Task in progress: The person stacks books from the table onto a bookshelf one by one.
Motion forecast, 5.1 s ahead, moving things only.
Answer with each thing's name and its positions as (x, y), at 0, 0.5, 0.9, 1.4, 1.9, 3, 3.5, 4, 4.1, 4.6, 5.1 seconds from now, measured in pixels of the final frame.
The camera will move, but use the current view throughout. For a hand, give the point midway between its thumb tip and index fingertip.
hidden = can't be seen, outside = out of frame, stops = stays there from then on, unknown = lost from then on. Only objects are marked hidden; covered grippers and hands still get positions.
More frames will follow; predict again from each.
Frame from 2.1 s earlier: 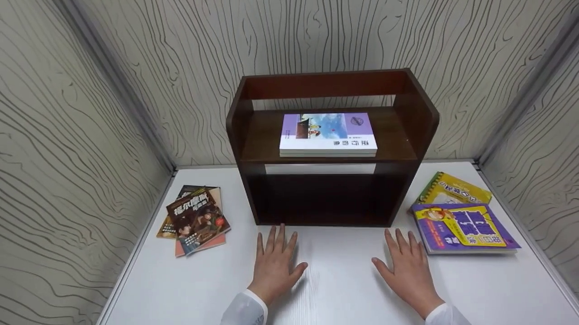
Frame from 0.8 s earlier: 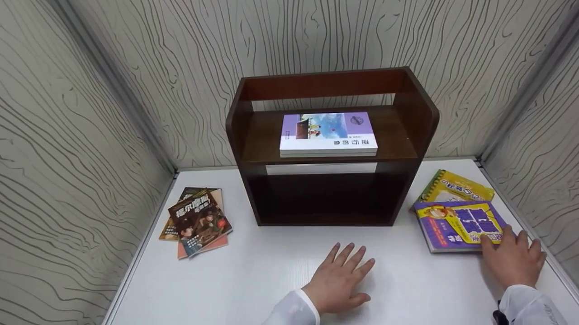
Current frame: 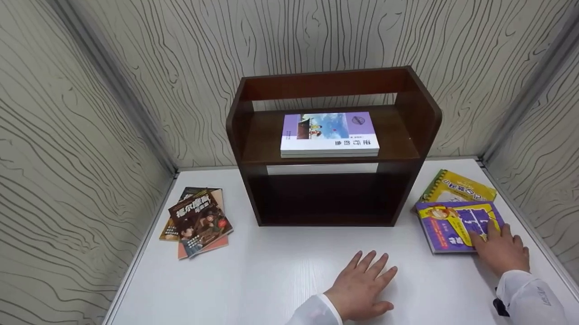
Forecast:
purple book with yellow title panel: (463, 227) (446, 237) (442, 241) (419, 258) (399, 260) (339, 255) (334, 254) stops
left hand: (403, 294) (408, 299) (410, 302) (413, 313) (394, 307) (322, 280) (316, 273) (305, 273) (303, 272) (298, 268) (301, 266)
right hand: (488, 234) (471, 242) (468, 233) (442, 252) (423, 259) (371, 262) (371, 253) (385, 267) (387, 267) (392, 264) (391, 263)

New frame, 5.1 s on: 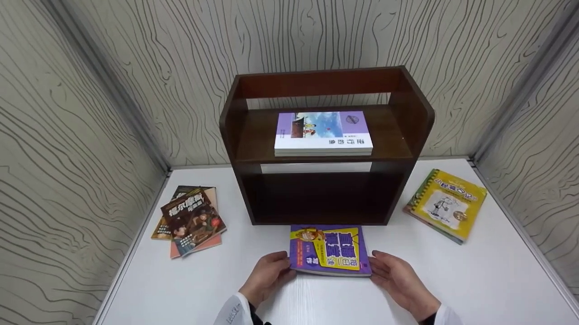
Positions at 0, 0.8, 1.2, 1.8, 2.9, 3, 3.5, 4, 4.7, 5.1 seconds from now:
purple book with yellow title panel: (328, 249) (328, 248) (329, 241) (332, 226) (337, 173) (337, 165) (333, 130) (327, 122) (322, 126) (322, 127)
left hand: (295, 265) (298, 265) (296, 260) (295, 247) (287, 199) (286, 189) (285, 151) (286, 139) (285, 141) (287, 144)
right hand: (384, 262) (374, 260) (377, 253) (388, 240) (405, 192) (405, 183) (395, 147) (380, 136) (374, 141) (372, 141)

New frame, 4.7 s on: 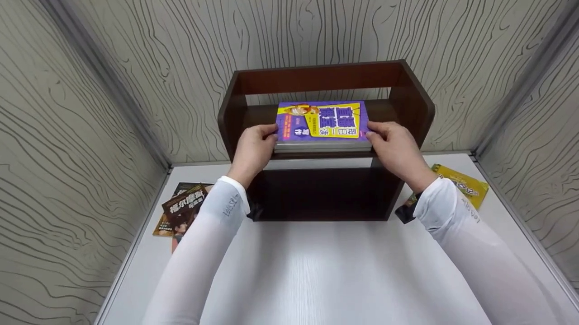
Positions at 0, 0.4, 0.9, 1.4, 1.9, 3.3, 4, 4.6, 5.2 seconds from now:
yellow diary book: (464, 187) (464, 187) (464, 187) (464, 187) (464, 187) (464, 187) (464, 187) (446, 201) (444, 215)
left hand: (285, 137) (287, 140) (287, 138) (311, 147) (317, 196) (307, 255) unknown
right hand: (374, 136) (372, 137) (379, 132) (379, 145) (372, 186) (382, 250) (456, 224) (455, 217) (449, 235)

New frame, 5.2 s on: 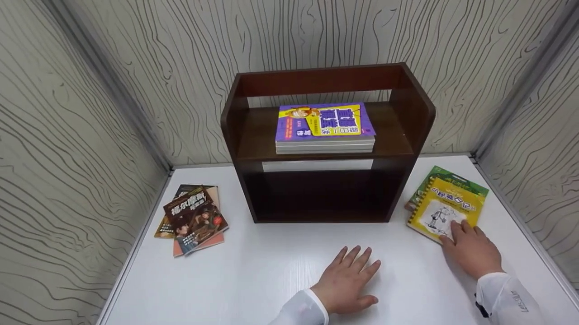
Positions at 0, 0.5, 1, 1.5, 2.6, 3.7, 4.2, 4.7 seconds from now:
yellow diary book: (446, 211) (443, 219) (430, 243) (401, 262) (346, 256) (338, 252) stops
right hand: (450, 237) (458, 227) (442, 256) (419, 273) (382, 280) (393, 265) (397, 264) (386, 266)

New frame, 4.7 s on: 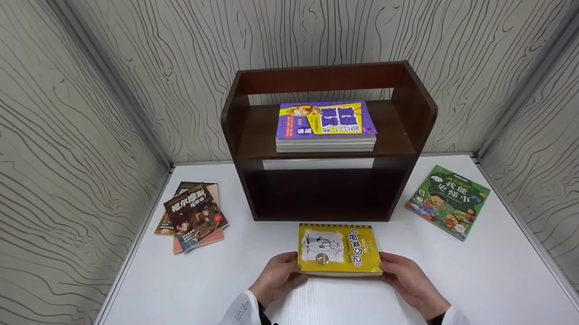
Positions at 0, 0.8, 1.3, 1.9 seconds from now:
yellow diary book: (338, 249) (339, 243) (342, 225) (339, 182)
left hand: (307, 266) (306, 261) (300, 244) (286, 204)
right hand: (386, 266) (388, 259) (398, 242) (407, 204)

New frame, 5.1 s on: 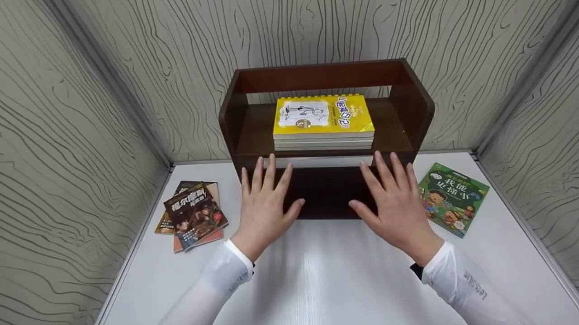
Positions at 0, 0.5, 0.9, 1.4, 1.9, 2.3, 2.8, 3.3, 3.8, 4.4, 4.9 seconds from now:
green children's picture book: (451, 199) (451, 199) (451, 199) (451, 199) (451, 199) (444, 196) (441, 195) (442, 196) (435, 205) (434, 210) (426, 220)
left hand: (305, 190) (306, 234) (306, 250) (328, 263) (364, 276) unknown
right hand: (364, 192) (368, 232) (376, 248) (407, 242) (452, 227) (458, 217) (459, 227) (458, 234) (455, 248) (457, 225) (450, 240)

